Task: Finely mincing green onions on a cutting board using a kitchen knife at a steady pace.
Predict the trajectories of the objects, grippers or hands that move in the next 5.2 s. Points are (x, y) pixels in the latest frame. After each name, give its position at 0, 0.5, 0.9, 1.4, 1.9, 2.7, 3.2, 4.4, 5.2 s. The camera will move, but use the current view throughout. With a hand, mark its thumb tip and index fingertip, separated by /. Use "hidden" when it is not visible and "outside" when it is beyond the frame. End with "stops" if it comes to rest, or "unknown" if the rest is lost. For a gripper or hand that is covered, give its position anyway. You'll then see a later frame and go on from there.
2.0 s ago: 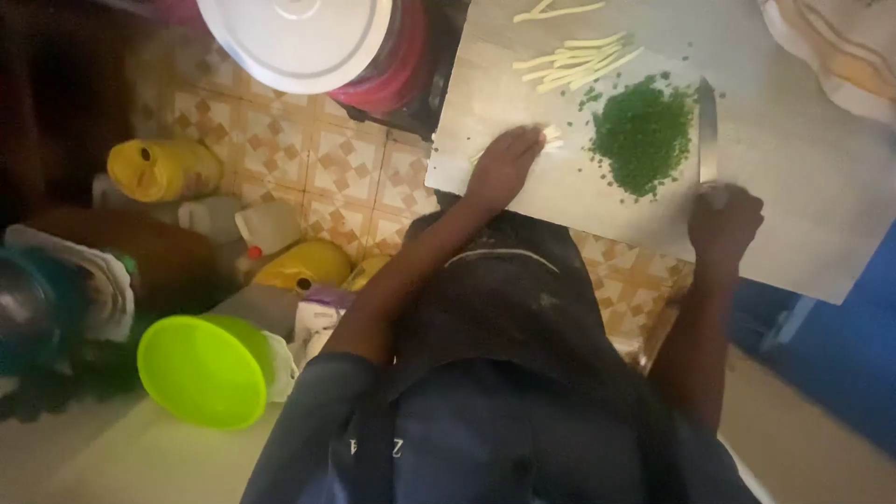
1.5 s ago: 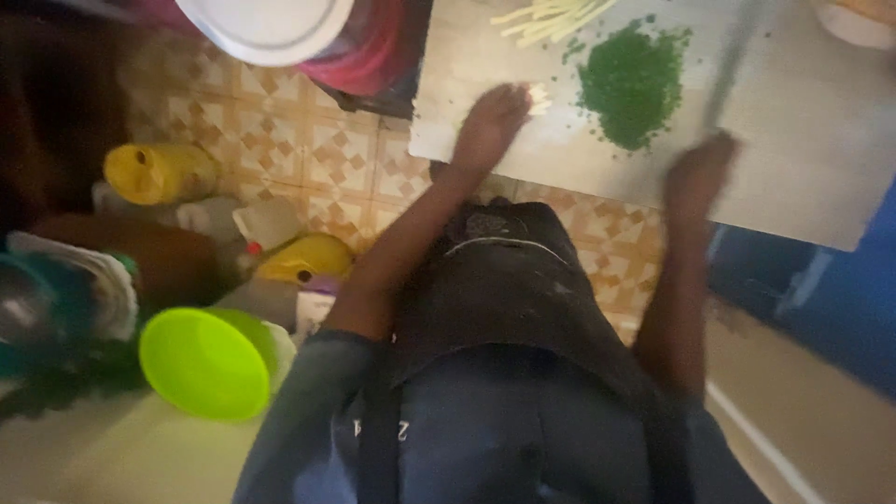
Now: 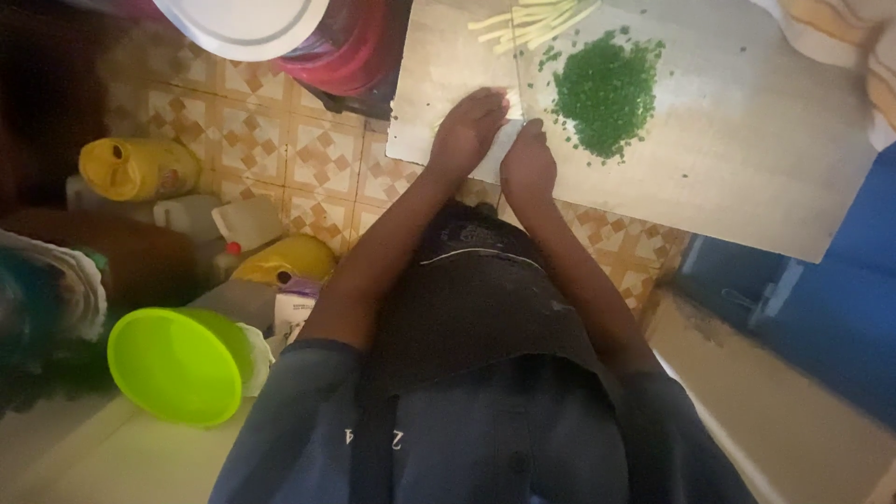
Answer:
kitchen knife: (521, 87) (524, 99) (540, 118) (525, 106) (531, 124) (527, 114) (516, 102) (527, 120) (514, 101)
right hand: (524, 141)/(525, 138) (531, 161)/(547, 128) (545, 181)/(559, 149) (530, 168)/(545, 140) (535, 187)/(549, 163) (529, 162)/(534, 166) (520, 163)/(525, 154) (530, 175)/(550, 155) (512, 148)/(532, 140)

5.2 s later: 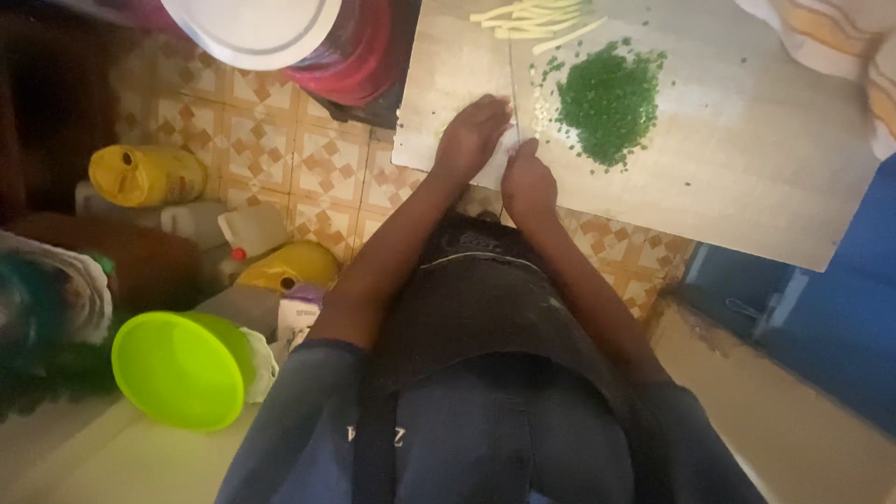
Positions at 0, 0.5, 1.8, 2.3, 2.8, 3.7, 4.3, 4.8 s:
kitchen knife: (517, 109) (517, 159) (508, 111) (513, 144) (529, 152) (560, 145) (543, 134) (541, 121)
bunch of pale green onion stalks: (508, 115) (506, 115) (503, 118) (502, 110) (508, 119) (519, 124) (535, 121) (535, 117)
left hand: (512, 124)/(511, 110) (503, 128)/(506, 113) (502, 125)/(507, 119) (502, 122)/(506, 108) (507, 129)/(514, 117) (516, 134)/(519, 125) (537, 131)/(536, 125) (539, 128)/(539, 123)
right hand: (515, 156)/(534, 147) (522, 202)/(527, 206) (513, 154)/(520, 162) (523, 195)/(530, 183) (534, 193)/(537, 194) (555, 194)/(570, 192) (543, 182)/(561, 176) (541, 171)/(559, 160)

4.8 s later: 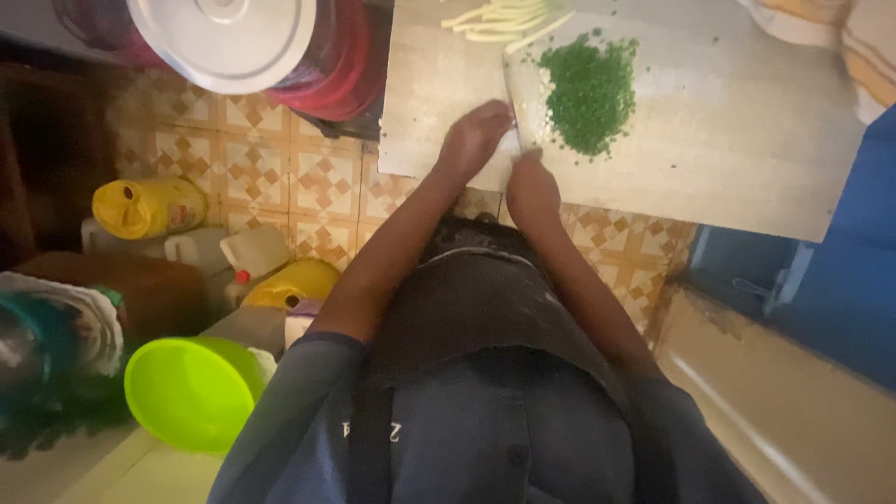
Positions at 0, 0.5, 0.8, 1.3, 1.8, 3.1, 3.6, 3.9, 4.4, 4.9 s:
kitchen knife: (518, 119) (528, 142) (519, 140) (510, 113) (519, 159) (513, 145) (523, 137) (508, 139) (495, 105) (517, 130)
bunch of pale green onion stalks: (510, 116) (509, 120) (505, 118) (504, 116) (507, 117) (499, 116) (499, 124) stops
left hand: (515, 126)/(515, 121) (510, 127)/(512, 119) (506, 132)/(505, 123) (509, 128)/(510, 122) (507, 129)/(507, 121) (506, 124)/(507, 120) (494, 130)/(501, 121) (497, 132)/(502, 121) (499, 127)/(501, 127) (494, 130)/(500, 138)
right hand: (523, 168)/(540, 156) (533, 188)/(551, 180) (527, 182)/(538, 185) (517, 161)/(532, 154) (529, 211)/(544, 195) (524, 200)/(537, 181) (526, 184)/(546, 174) (512, 183)/(523, 187) (503, 152)/(519, 150) (529, 187)/(542, 160)

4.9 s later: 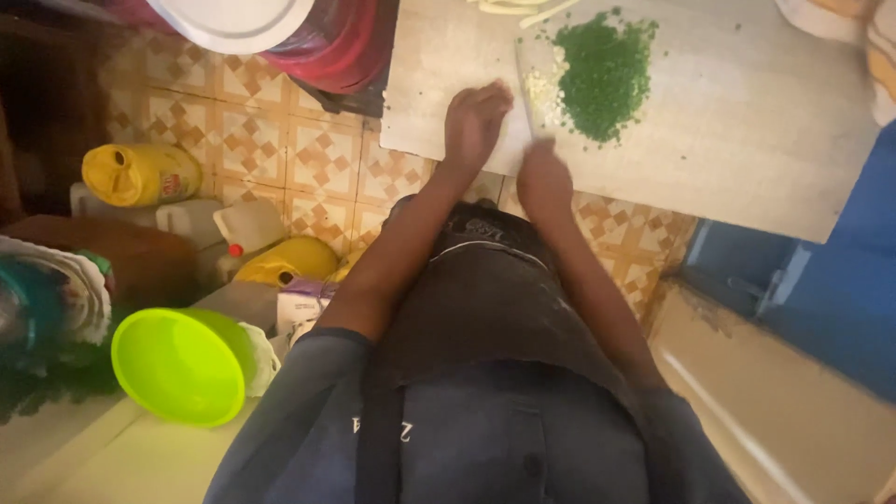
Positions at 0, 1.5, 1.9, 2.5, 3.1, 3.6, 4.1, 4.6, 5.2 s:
kitchen knife: (529, 104) (515, 112) (512, 118) (501, 87) (511, 118) (512, 120) (508, 123) (502, 100) (515, 124)
left hand: (506, 101)/(512, 109) (502, 101)/(503, 88) (497, 107)/(504, 103) (496, 106)/(501, 107) (503, 108)/(508, 102) (501, 108)/(506, 107) (493, 111)/(499, 109) (492, 102)/(488, 123) (496, 103)/(488, 126)
right hand: (537, 164)/(553, 137) (525, 168)/(537, 141) (514, 161)/(526, 168) (507, 134)/(523, 131) (519, 162)/(540, 148) (522, 181)/(534, 158) (510, 166)/(521, 174) (504, 145)/(513, 153) (522, 181)/(531, 154)

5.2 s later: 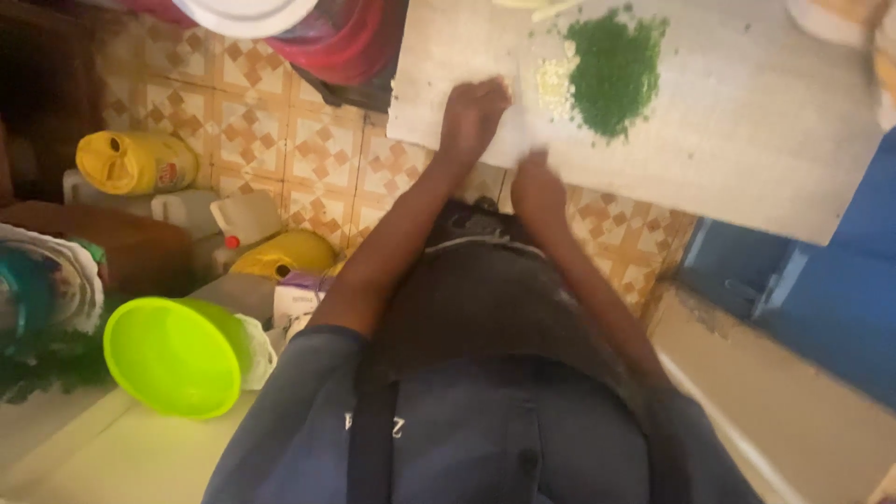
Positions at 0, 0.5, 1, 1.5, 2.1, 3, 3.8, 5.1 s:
kitchen knife: (522, 118) (509, 100) (505, 91) (526, 117) (502, 99) (510, 104) (546, 126) (523, 97)
bunch of pale green onion stalks: (507, 90) (499, 85) (498, 81) (503, 88) (495, 85) (504, 85) (528, 96) (515, 91)
left hand: (506, 94)/(498, 117) (499, 94)/(497, 103) (503, 92)/(513, 86) (504, 101)/(505, 94) (501, 98)/(501, 98) (508, 92)/(510, 99) (523, 112)/(528, 91) (515, 101)/(517, 98)
right hand: (529, 175)/(538, 148) (512, 146)/(522, 155) (509, 137)/(519, 133) (532, 170)/(553, 158) (508, 141)/(524, 141) (524, 158)/(539, 141) (547, 174)/(562, 176) (528, 140)/(546, 138)

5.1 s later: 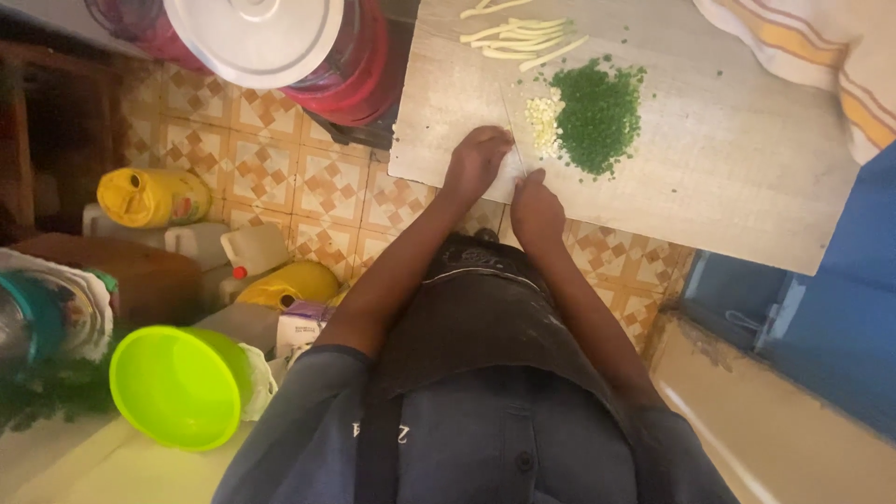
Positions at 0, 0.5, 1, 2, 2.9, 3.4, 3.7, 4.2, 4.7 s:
kitchen knife: (515, 143) (525, 171) (520, 162) (517, 163) (524, 169) (511, 155) (508, 134) (512, 150) (541, 149)
right hand: (520, 180)/(537, 179) (531, 220)/(552, 209) (520, 203)/(535, 202) (522, 208)/(542, 196) (521, 210)/(538, 208) (513, 194)/(525, 196) (512, 172)/(530, 170) (512, 196)/(527, 179) (548, 194)/(557, 192)

